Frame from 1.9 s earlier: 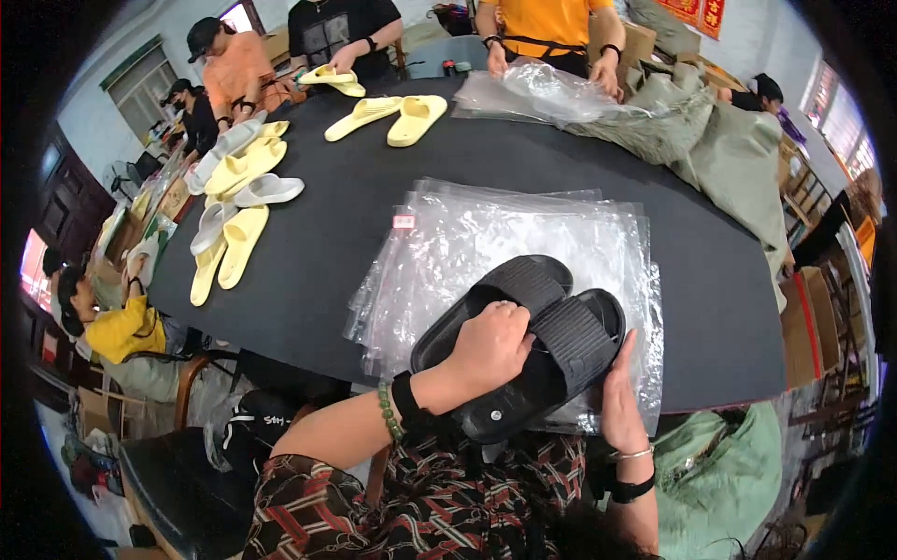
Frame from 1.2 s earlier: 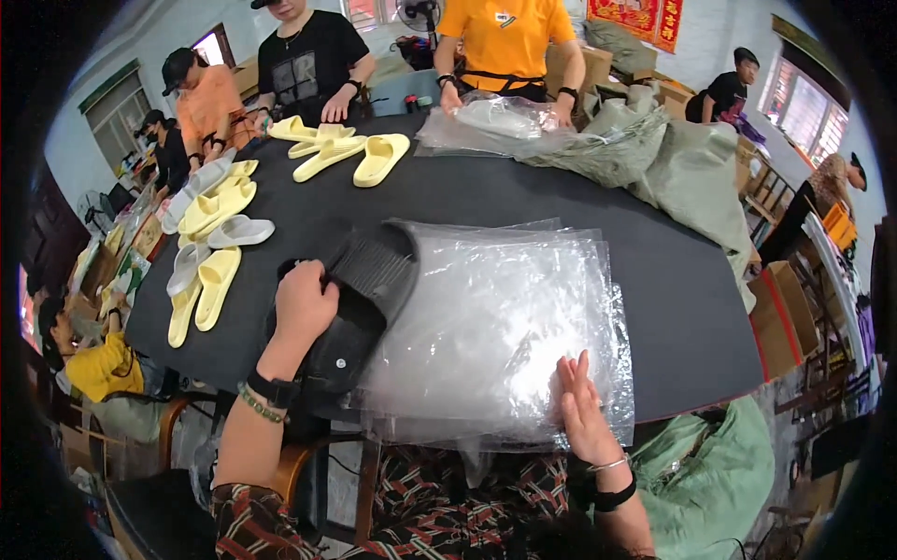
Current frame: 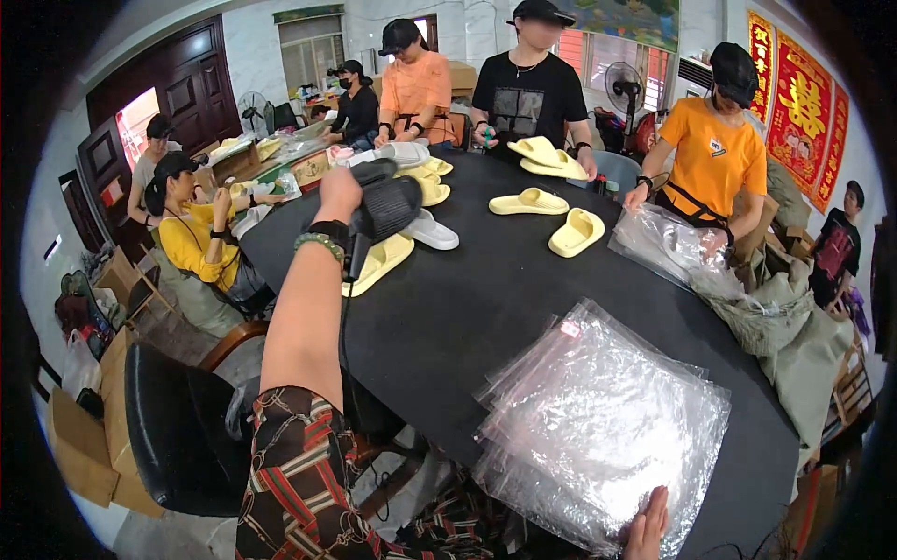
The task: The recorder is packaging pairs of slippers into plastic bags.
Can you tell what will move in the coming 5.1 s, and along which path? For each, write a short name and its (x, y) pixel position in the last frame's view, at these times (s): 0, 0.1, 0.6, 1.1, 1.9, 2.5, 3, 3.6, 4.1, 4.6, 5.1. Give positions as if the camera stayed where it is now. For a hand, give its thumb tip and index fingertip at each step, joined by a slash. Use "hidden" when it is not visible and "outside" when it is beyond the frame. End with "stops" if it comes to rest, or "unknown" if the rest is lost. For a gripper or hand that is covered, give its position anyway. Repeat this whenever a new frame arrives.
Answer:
pair of black slippers: (376, 203) (319, 245) (345, 216) stops
pair of yellow slippers: hidden hidden hidden hidden hidden hidden outside hidden hidden hidden (633, 390)
clear plastic bag: hidden hidden hidden hidden hidden hidden outside hidden hidden hidden (642, 386)
left hand: (350, 185)/(348, 182) (335, 189)/(330, 179) (583, 489)/(606, 442) (575, 537)/(608, 484) (556, 519)/(602, 489) (567, 519)/(615, 493) unknown

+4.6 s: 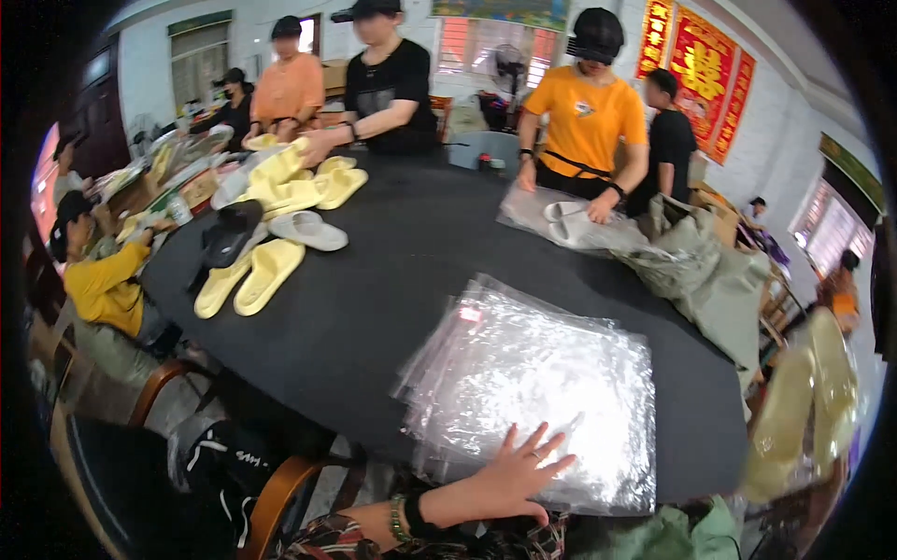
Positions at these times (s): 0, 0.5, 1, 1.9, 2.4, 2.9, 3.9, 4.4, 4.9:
pair of yellow slippers: (802, 406) (555, 353) (486, 406) (495, 409) (505, 404) (534, 407) (540, 414) (523, 418) (526, 418)
clear plastic bag: (802, 399) (562, 347) (508, 409) (517, 410) (526, 406) (552, 409) (566, 410) (555, 409) (553, 414)
left hand: (545, 514)/(572, 452) (425, 381)/(454, 353) (430, 407)/(434, 387) (449, 333)/(439, 324) (429, 332)/(430, 345) (492, 333)/(487, 301) (609, 341)/(597, 342) (603, 346)/(596, 333) (596, 317)/(589, 303)
right hand: (839, 448)/(836, 430) (662, 325)/(643, 321) (573, 392)/(569, 393) (587, 397)/(593, 383) (598, 391)/(598, 390) (632, 379)/(620, 383) (573, 472)/(598, 435) (575, 482)/(598, 441) (591, 480)/(620, 437)

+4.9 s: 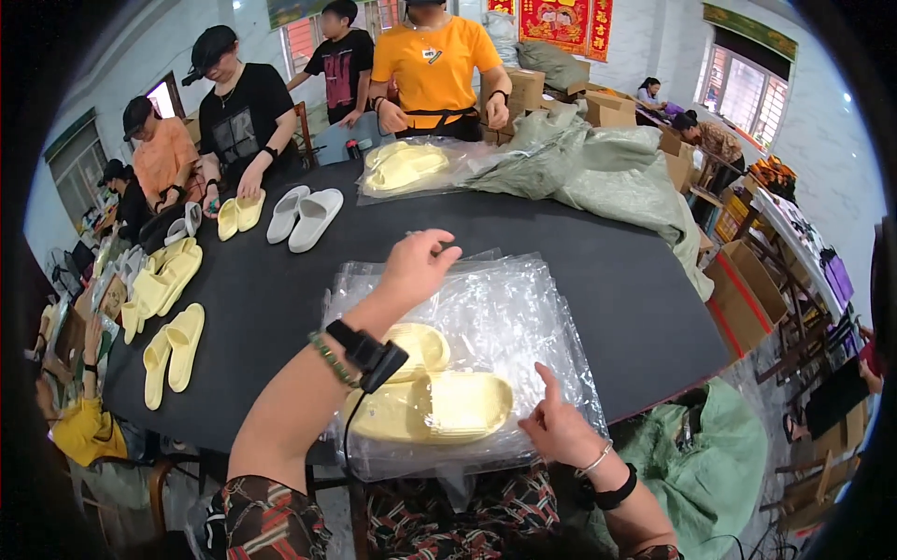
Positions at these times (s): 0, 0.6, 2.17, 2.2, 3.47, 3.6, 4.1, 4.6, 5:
pair of yellow slippers: (425, 385) (401, 387) (411, 387) (413, 386) (468, 340) (453, 315) (428, 302) (459, 385) (426, 373)
clear plastic bag: (451, 371) (430, 374) (438, 381) (440, 379) (462, 364) (466, 361) (468, 362) (468, 362) (455, 348)
left hand: (452, 258)/(442, 246) (342, 292)/(346, 330) (410, 411)/(417, 380) (414, 408)/(422, 379) (477, 336)/(469, 326) (457, 310)/(440, 313) (437, 296)/(411, 308) (479, 375)/(455, 379) (448, 359)/(432, 359)
right hand: (524, 424)/(537, 369) (496, 449)/(495, 361) (506, 461)/(500, 368) (506, 461)/(500, 367) (488, 467)/(472, 426) (490, 465)/(474, 422) (508, 468)/(499, 410) (565, 411)/(567, 392) (504, 430)/(508, 395)

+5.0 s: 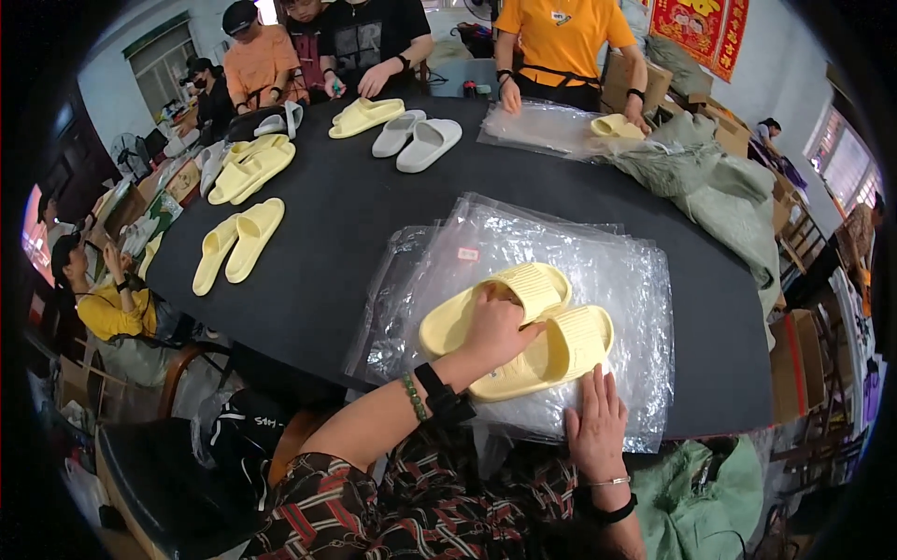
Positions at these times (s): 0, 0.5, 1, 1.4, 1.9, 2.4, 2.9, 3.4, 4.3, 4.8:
pair of yellow slippers: (519, 332) (356, 260) (448, 353) (275, 259) (248, 238) stops
green woven sack: (694, 497) (694, 497) (694, 497) (694, 497) (694, 497) (694, 497) (694, 497) (679, 518) hidden hidden
left hand: (544, 325)/(527, 319) (365, 245)/(346, 253) (462, 345)/(450, 335) (293, 236)/(273, 242) (334, 261)/(322, 239) (509, 447)/(528, 393) (534, 446)/(571, 389) (543, 428)/(572, 381) unknown
right hand: (571, 413)/(588, 379) (567, 413)/(586, 379) (566, 411)/(585, 378) (580, 415)/(596, 378) (582, 418)/(599, 383) (585, 402)/(611, 367) (672, 418)/(692, 403) (690, 480)/(691, 475) (657, 441)/(662, 436) (678, 491)/(680, 483)

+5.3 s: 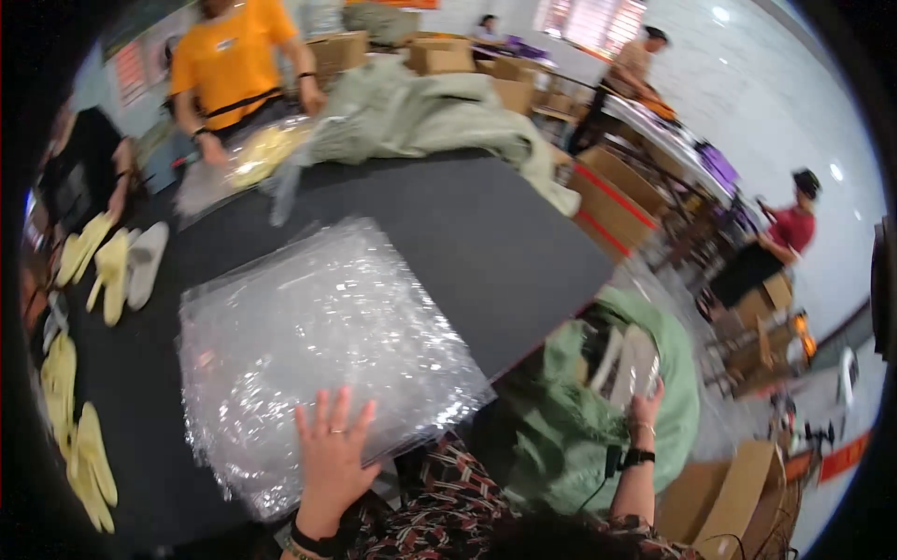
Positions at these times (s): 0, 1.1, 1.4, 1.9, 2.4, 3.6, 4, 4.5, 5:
green woven sack: (596, 406) (576, 413) stops
pair of white slippers: (626, 364) (540, 243) (518, 254) (503, 246) (533, 162) (257, 402) (250, 417) (252, 401) (252, 416)
clear plastic bag: (631, 367) (546, 248) (526, 255) (511, 247) (529, 163) (272, 393) (264, 410) (274, 392) (270, 406)
bagged light gray slippers: hidden (360, 240) (357, 253) (357, 254) (357, 254) (375, 226) (404, 200) (384, 207) (384, 207)
bagged black slippers: hidden (455, 229) (437, 246) (442, 264) (442, 264) (490, 236) (524, 223) (503, 224) (503, 224)
left hand: (366, 470)/(355, 412) (373, 466)/(362, 411) (371, 469)/(361, 412) (374, 474)/(364, 416) (368, 474)/(340, 415) (314, 495)/(270, 452) (268, 480)/(215, 443) (292, 476)/(259, 441) (235, 458)/(198, 425)
right hand: (614, 394)/(633, 376) (465, 306)/(418, 285) (457, 335)/(409, 295) (557, 319)/(549, 264) (596, 237)/(606, 185) (452, 269)/(444, 237) (479, 230)/(478, 206) (380, 330)/(370, 286) (363, 344)/(371, 315)

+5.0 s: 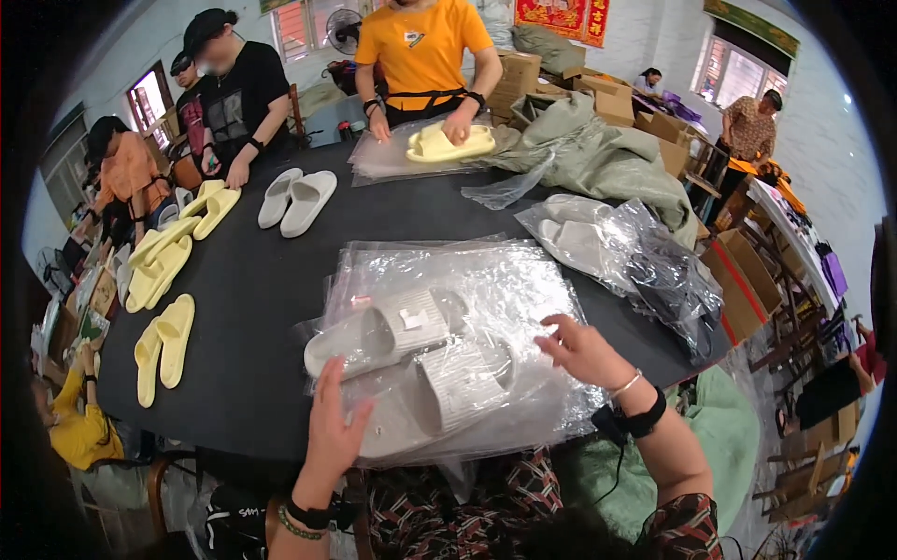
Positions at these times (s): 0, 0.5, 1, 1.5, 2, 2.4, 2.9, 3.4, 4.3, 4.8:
pair of white slippers: (413, 371) (412, 368) (419, 350) (422, 359) (443, 354) (443, 352) (425, 356) (451, 350) (449, 341) (346, 349)
clear plastic bag: (437, 368) (437, 364) (448, 349) (454, 353) (464, 347) (458, 346) (454, 350) (469, 346) (470, 348) (463, 350)
left hand: (371, 401)/(347, 359) (343, 361)/(336, 344) (403, 279)/(397, 250) (481, 261)/(478, 262) (510, 231)/(513, 230) (468, 219)/(466, 206) (363, 286)/(349, 267) (368, 311)/(353, 284) (453, 347)/(441, 333) (345, 354)/(352, 331)
right hand: (538, 346)/(549, 324) (538, 360)/(550, 323) (546, 369)/(556, 359) (534, 382)/(553, 372) (544, 365)/(561, 345) (553, 295)/(551, 313) (531, 250)/(542, 263) (565, 262)/(584, 240) (532, 388)/(547, 319) (495, 425)/(502, 361)

